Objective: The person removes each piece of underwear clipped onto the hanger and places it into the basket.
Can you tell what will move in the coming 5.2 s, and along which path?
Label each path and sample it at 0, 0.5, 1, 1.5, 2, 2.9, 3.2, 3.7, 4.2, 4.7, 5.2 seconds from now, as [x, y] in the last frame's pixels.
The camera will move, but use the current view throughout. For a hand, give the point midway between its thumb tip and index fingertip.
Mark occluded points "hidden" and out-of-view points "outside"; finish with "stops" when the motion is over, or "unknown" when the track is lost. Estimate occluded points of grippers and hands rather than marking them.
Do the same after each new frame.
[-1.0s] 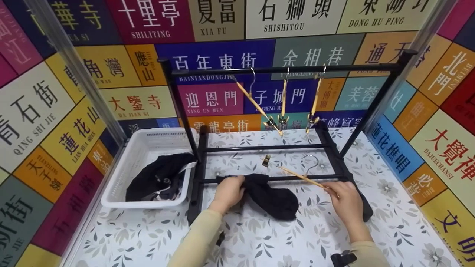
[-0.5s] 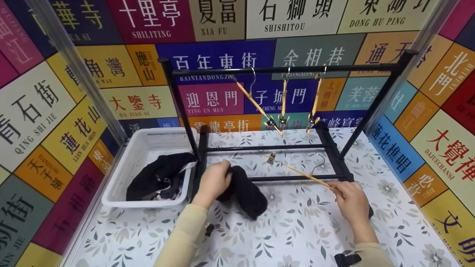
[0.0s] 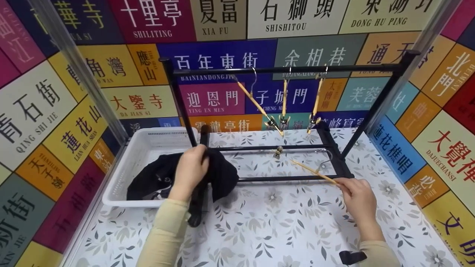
black underwear: [217, 173] [191, 160] [157, 157] [159, 170] [165, 178] [157, 177] [156, 177] [152, 179] stops
wooden clip hanger: [316, 173] [320, 169] [323, 168] [328, 163] [340, 154] [355, 134] [359, 130] [366, 125] [371, 113] [376, 100] [376, 94]
left hand: [211, 150] [180, 138] [140, 133] [144, 144] [162, 160] [177, 176] [179, 178] [180, 176] [188, 170] [199, 168] [216, 173]
right hand: [341, 178] [345, 175] [349, 175] [355, 170] [365, 162] [382, 143] [387, 139] [394, 133] [402, 121] [410, 109] [407, 101]

